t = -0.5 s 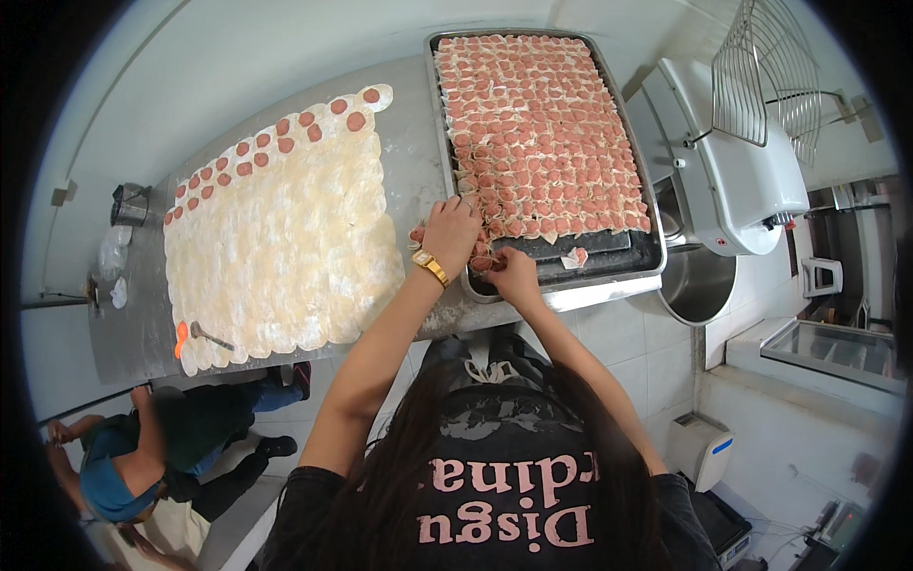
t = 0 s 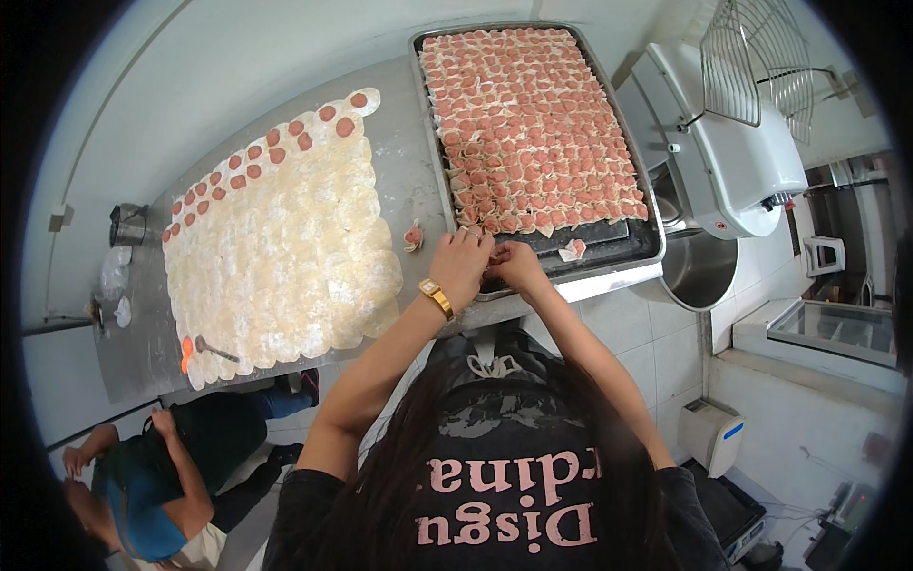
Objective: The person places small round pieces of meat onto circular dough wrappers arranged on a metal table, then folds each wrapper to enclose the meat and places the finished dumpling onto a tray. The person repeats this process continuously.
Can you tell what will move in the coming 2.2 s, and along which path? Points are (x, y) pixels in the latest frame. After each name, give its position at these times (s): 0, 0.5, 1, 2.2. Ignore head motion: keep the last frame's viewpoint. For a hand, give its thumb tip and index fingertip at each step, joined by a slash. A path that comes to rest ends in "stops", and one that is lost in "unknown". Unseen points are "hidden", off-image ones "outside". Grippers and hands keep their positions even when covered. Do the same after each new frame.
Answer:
folded meat dumpling: (573, 250) (566, 252) (499, 274) (491, 274)
left hand: (475, 270)/(486, 245) (477, 263)/(482, 236) (476, 260)/(482, 230) (434, 292)/(428, 269)
right hand: (484, 270)/(489, 253) (569, 252)/(571, 240) (504, 278)/(503, 262) (502, 274)/(498, 263)

